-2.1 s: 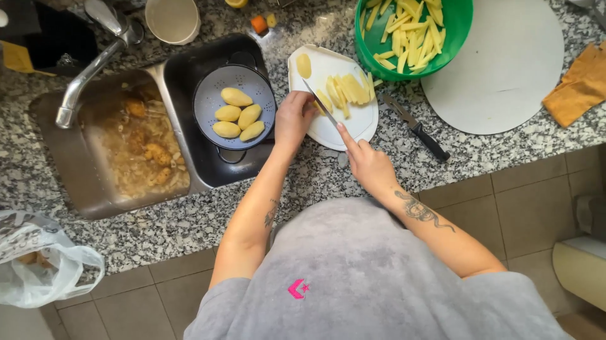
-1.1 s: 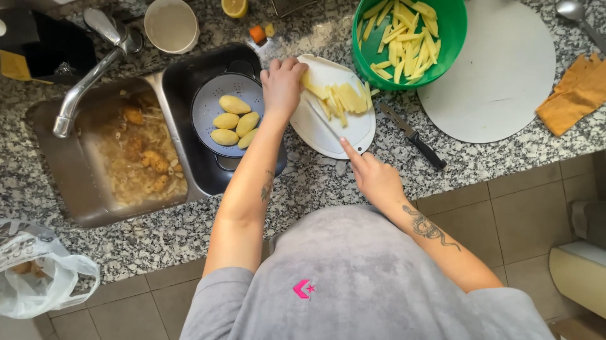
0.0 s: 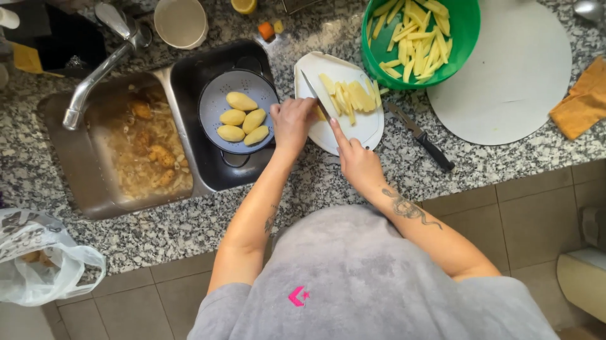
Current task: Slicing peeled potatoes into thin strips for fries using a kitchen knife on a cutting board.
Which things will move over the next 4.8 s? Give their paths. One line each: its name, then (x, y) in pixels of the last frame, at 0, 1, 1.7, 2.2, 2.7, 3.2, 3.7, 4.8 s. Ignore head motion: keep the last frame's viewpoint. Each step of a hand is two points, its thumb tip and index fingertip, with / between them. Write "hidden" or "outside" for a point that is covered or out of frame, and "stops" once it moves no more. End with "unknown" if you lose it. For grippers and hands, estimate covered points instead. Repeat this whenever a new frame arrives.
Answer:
large kitchen knife: (329, 117) (327, 110) (403, 145) (393, 153) (419, 139) (398, 144) (418, 109) (495, 84)
small white cutting board: (340, 104) (340, 104) (340, 104) (340, 104) (341, 107) (322, 114) (349, 46) (309, 109)
pile of potato strips: (353, 97) (353, 97) (353, 97) (353, 97) (349, 100) (329, 109) (357, 38) (435, 37)
left hand: (319, 118)/(313, 106) (323, 116)/(319, 110) (318, 102)/(321, 92) (350, 121)/(348, 118) (306, 95)/(305, 79) (281, 105)/(279, 98) (305, 18)/(307, 19) (263, 89)/(265, 89)
right hand: (341, 148)/(331, 121) (343, 141)/(328, 115) (418, 170)/(410, 150) (417, 165)/(400, 154) (426, 162)/(422, 147) (406, 166)/(404, 149) (428, 144)/(434, 102) (492, 106)/(516, 76)

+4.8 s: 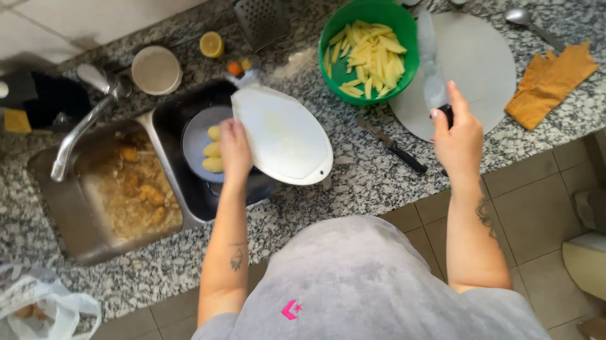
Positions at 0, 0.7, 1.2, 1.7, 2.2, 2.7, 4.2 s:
large kitchen knife: (436, 93) (340, 118) (346, 134) (330, 146) (318, 142) (310, 132) (301, 131)
small white cutting board: (282, 134) (302, 127) stops
peeled potato: hidden (243, 161) (245, 143) (296, 128) stops
left hand: (236, 121)/(238, 121) (241, 164)/(243, 154) (248, 140)/(239, 129) (295, 129)/(291, 121) stops
right hand: (438, 111)/(452, 83) (351, 138)/(351, 114) (356, 149)/(354, 126) (342, 166)/(333, 142) (333, 164)/(321, 140) (323, 152)/(311, 128) (321, 157)/(303, 133)

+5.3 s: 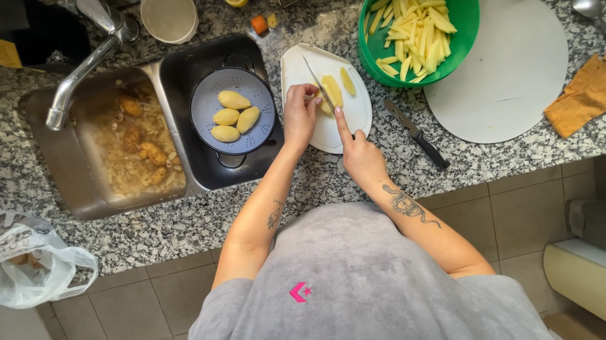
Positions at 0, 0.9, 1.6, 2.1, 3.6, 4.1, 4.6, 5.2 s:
large kitchen knife: (334, 108) (339, 119) (337, 117) (358, 110) (363, 138) (357, 135) (345, 128) (352, 125)
left hand: (318, 96)/(314, 90) (318, 98)/(314, 93) (314, 101)/(312, 97) (338, 100)/(330, 67) (316, 119)/(320, 104) (316, 122)/(320, 104) (321, 119)/(322, 91) (332, 111)/(333, 105)
right hand: (348, 142)/(337, 112) (344, 141)/(349, 133) (345, 137)/(350, 136) (359, 130)/(366, 123) (376, 150)/(373, 146) (370, 145)/(369, 146) (354, 137)/(355, 138) (364, 138)/(358, 128)

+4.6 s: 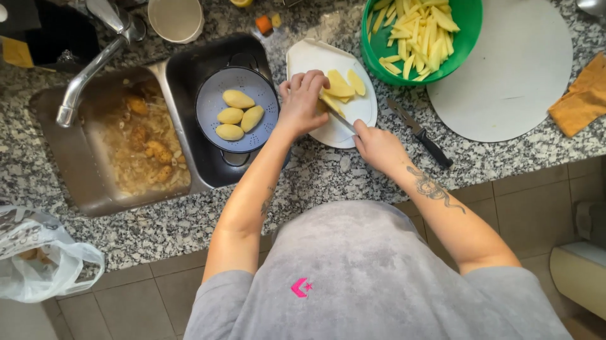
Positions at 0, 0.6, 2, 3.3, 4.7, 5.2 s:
large kitchen knife: (348, 126) (355, 122) (393, 144) (357, 130) (342, 131) (343, 123)
peeled potato: (329, 99) (333, 102) (325, 114) (327, 109) (322, 109) (317, 108)
left hand: (324, 117)/(325, 89) (335, 109)/(336, 103) (319, 125)/(322, 109) (326, 109)/(322, 107) (319, 108)/(314, 107) (316, 106)/(311, 105)
right hand: (357, 135)/(358, 136) (367, 135)/(361, 126) (399, 167)/(403, 152) (367, 145)/(370, 144) (347, 147)/(352, 147) (347, 143)/(353, 146)

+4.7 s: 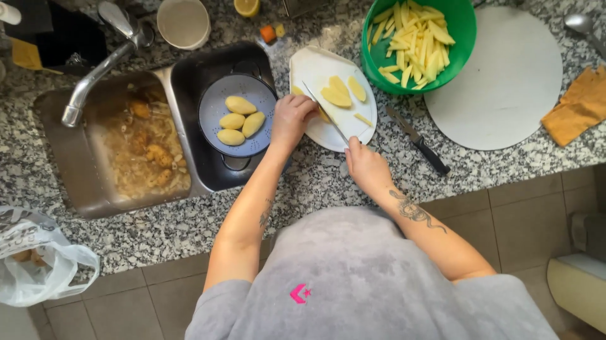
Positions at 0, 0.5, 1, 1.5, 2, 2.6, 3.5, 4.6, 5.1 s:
large kitchen knife: (342, 135) (343, 127) (336, 135) (345, 132) (391, 146) (356, 111) (499, 79) (370, 136) (361, 133)
peeled potato: (323, 113) (318, 112) (318, 110) (330, 111) (332, 112) (341, 116) hidden hidden hidden
flat potato slices: (337, 93) (337, 93) (337, 93) (337, 93) (337, 93) (337, 93) hidden (337, 111) (336, 110)
left hand: (320, 112)/(314, 112) (317, 111)/(312, 110) (316, 114)/(310, 108) (315, 121)/(312, 92) (327, 139)/(333, 96) (331, 117)/(331, 110) (434, 68)/outside (330, 115)/(332, 105) (334, 111)/(332, 111)
right hand: (346, 151)/(352, 151) (347, 146)/(352, 150) (340, 151)/(345, 150) (350, 148)/(356, 145) (405, 167)/(406, 154) (369, 128)/(368, 118) (473, 100)/(483, 97) (376, 151)/(379, 146) (370, 144)/(374, 145)

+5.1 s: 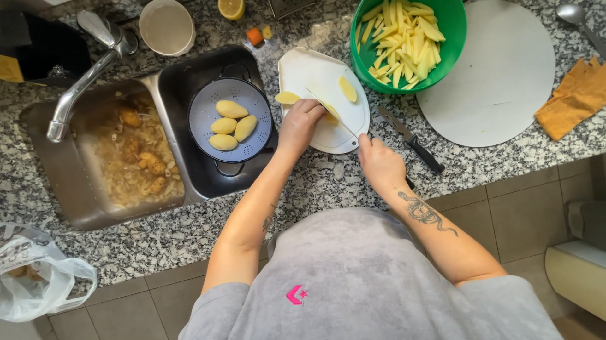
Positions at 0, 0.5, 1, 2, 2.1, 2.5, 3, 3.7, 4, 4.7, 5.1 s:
large kitchen knife: (353, 135) (342, 124) (341, 127) (348, 125) (351, 119) (392, 92) (426, 89) (434, 108) (392, 123) (362, 124) (355, 108)
flat potato slices: (328, 113) (328, 113) (327, 114) (329, 104) (332, 97) (374, 69) (415, 45) hidden hidden hidden hidden
left hand: (326, 114)/(324, 113) (322, 114)/(320, 112) (320, 115)/(320, 112) (321, 117)/(318, 110) (325, 120)/(324, 109) (323, 116)/(319, 111) (416, 49)/(418, 42) (344, 98)/(346, 97) (323, 105)/(325, 101) (335, 95)/(332, 93) (307, 100)/(306, 80)
right hand: (362, 147)/(367, 147) (350, 138)/(355, 139) (347, 142)/(353, 144) (356, 138)/(361, 140) (358, 132)/(366, 132) (391, 122)/(414, 100) (423, 120)/(444, 102) (430, 137)/(451, 124) (391, 144)/(397, 139) (367, 137)/(373, 140) (360, 125)/(366, 124)

